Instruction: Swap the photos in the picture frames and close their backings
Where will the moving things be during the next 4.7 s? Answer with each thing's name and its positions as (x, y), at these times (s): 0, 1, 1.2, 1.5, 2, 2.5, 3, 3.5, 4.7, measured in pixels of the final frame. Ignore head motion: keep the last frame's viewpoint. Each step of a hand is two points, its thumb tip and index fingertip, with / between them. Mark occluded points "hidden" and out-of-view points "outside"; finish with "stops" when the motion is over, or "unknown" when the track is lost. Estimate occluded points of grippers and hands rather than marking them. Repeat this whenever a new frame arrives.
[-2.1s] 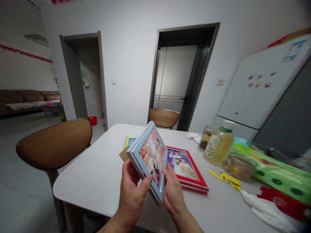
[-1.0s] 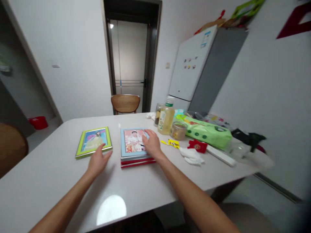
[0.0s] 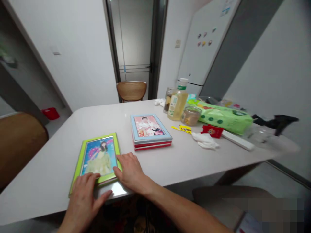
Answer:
lime green picture frame: (98, 159) (65, 162) (86, 160) (99, 159) (97, 160) (99, 159) (103, 160) stops
brown backing board with stand: hidden outside (46, 168) (73, 163) (61, 167) (60, 167) (69, 168) (63, 164) (68, 165)
left hand: (107, 189)/(99, 177) (56, 179)/(41, 165) (75, 181)/(66, 168) (90, 187)/(81, 173) (99, 187)/(96, 171) (101, 188)/(99, 180) (101, 188)/(98, 180) (101, 188)/(99, 179) (102, 186)/(99, 175)
right hand: (116, 167)/(117, 159) (85, 189)/(87, 163) (99, 188)/(96, 168) (110, 182)/(106, 167) (108, 169)/(104, 170) (104, 165)/(103, 165) (118, 147)/(118, 151) (92, 162)/(95, 164) (103, 158)/(105, 151)

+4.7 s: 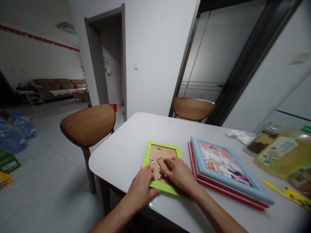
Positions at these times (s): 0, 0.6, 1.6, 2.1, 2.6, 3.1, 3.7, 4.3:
lime green picture frame: (164, 166) (169, 176) (164, 167) (169, 167) (163, 166) (163, 173) (166, 172) (166, 172)
brown backing board with stand: (163, 162) (169, 160) (128, 159) (121, 160) stops
photo of woman in gown with cream back: hidden hidden (164, 167) (167, 166) (143, 158) (137, 165) (139, 164) (154, 153)
left hand: (158, 192)/(157, 179) (155, 164)/(151, 154) (119, 161)/(116, 152) (166, 188)/(161, 167) (141, 160)/(141, 145) (127, 171)/(124, 161) (141, 185)/(146, 168) (146, 156)/(146, 150)
right hand: (162, 165)/(162, 159) (169, 162)/(166, 155) (181, 171)/(180, 160) (182, 166)/(186, 152) (178, 164)/(181, 151) (181, 173)/(180, 165) (153, 164)/(154, 153) (165, 159)/(165, 153)

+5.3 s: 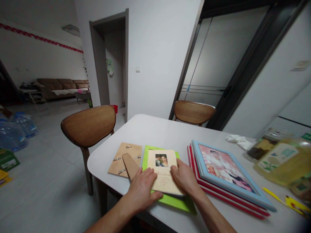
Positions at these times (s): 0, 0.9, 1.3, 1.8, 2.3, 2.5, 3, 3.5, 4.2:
lime green picture frame: (164, 175) (164, 175) (164, 175) (164, 175) (158, 170) (157, 167) (157, 167) (158, 169) (157, 167)
brown backing board with stand: (126, 160) (128, 160) (131, 147) (164, 170) (158, 168) (157, 165) (157, 166) (158, 168) (158, 164)
left hand: (162, 196)/(159, 177) (122, 181)/(122, 165) (124, 166)/(126, 151) (160, 193)/(159, 171) (150, 179)/(153, 181) (151, 185)/(152, 180) (152, 195)/(149, 184) stops
right hand: (175, 166)/(172, 163) (127, 177)/(129, 164) (140, 167)/(138, 155) (178, 186)/(171, 175) (167, 185)/(163, 176) (160, 187)/(154, 177) (164, 188)/(158, 174) (172, 169)/(169, 168) (146, 163)/(147, 168)

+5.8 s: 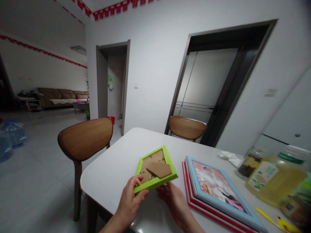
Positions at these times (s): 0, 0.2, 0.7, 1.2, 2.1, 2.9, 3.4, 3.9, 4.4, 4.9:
lime green picture frame: (155, 169) (169, 168) (214, 174) (217, 182) (159, 151) (160, 154) (160, 154) (160, 152) (173, 176) (171, 212)
light blue picture frames: (217, 188) (217, 188) (217, 188) (225, 209) (160, 164) (160, 154) stops
red picture frames: (214, 216) (214, 216) (214, 216) (226, 220) (160, 170) stops
brown backing board with stand: (155, 168) (166, 167) hidden hidden hidden hidden hidden hidden hidden (171, 209)
photo of woman in gown with cream back: hidden hidden (213, 172) (218, 181) (159, 150) (161, 150) (163, 151) (160, 151) hidden hidden
left hand: (148, 191)/(143, 190) (160, 191)/(158, 189) (200, 181)/(197, 172) (201, 200)/(197, 183) (144, 166)/(143, 153) (179, 150)/(167, 133) (154, 136)/(163, 156) (152, 163)/(155, 172) (172, 185)/(172, 172) outside
right hand: (166, 178)/(159, 178) (163, 179)/(155, 181) (235, 180)/(234, 175) unknown

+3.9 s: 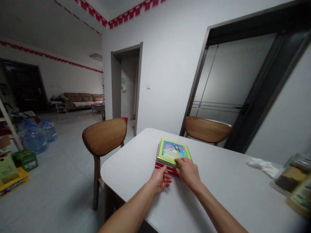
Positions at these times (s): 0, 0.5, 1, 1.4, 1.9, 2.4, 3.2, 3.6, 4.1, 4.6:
lime green picture frame: (174, 152) (188, 175) (186, 210) (175, 209) (174, 210) (176, 210) (175, 211) (175, 212) (175, 208) (174, 203)
brown backing board with stand: hidden hidden (187, 206) (177, 203) (175, 203) (174, 202) (172, 203) (173, 204) (173, 202) (174, 199)
left hand: (166, 162)/(169, 171) (187, 183)/(187, 171) outside outside (161, 198)/(159, 180) (156, 198)/(159, 180) (156, 197)/(159, 181) stops
right hand: (176, 167)/(174, 161) (197, 171)/(196, 162) (208, 204)/(199, 195) (194, 202)/(192, 194) (193, 209)/(190, 197) (190, 202)/(186, 197) (167, 184)/(165, 183) (172, 180)/(170, 179) (178, 217)/(171, 207) (176, 223)/(173, 223)

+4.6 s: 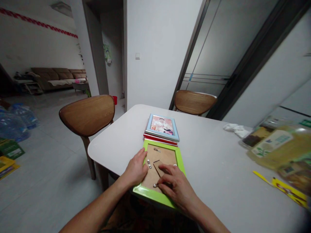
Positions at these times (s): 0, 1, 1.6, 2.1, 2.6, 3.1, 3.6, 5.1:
lime green picture frame: (161, 170) (162, 174) (162, 174) (169, 175) (175, 172) (175, 176) (174, 176) (171, 177)
brown backing board with stand: (160, 168) (155, 163) (139, 154) (125, 156) (122, 154) stops
photo of woman in gown with cream back: hidden (175, 155) (175, 155) (169, 174) (172, 164) (143, 161) (146, 164) (176, 170)
left hand: (145, 165)/(149, 152) (150, 157)/(151, 155) (128, 147)/(128, 148) (117, 147)/(118, 141) (195, 196)/(196, 170) (127, 164)/(128, 152) (134, 179)/(138, 165) (162, 172)/(159, 159)
right hand: (162, 184)/(159, 185) (160, 171)/(156, 162) (171, 169)/(172, 161) (187, 168)/(189, 155) (190, 160)/(197, 148) (194, 167)/(196, 160) (193, 168)/(194, 163) (188, 163)/(184, 155)

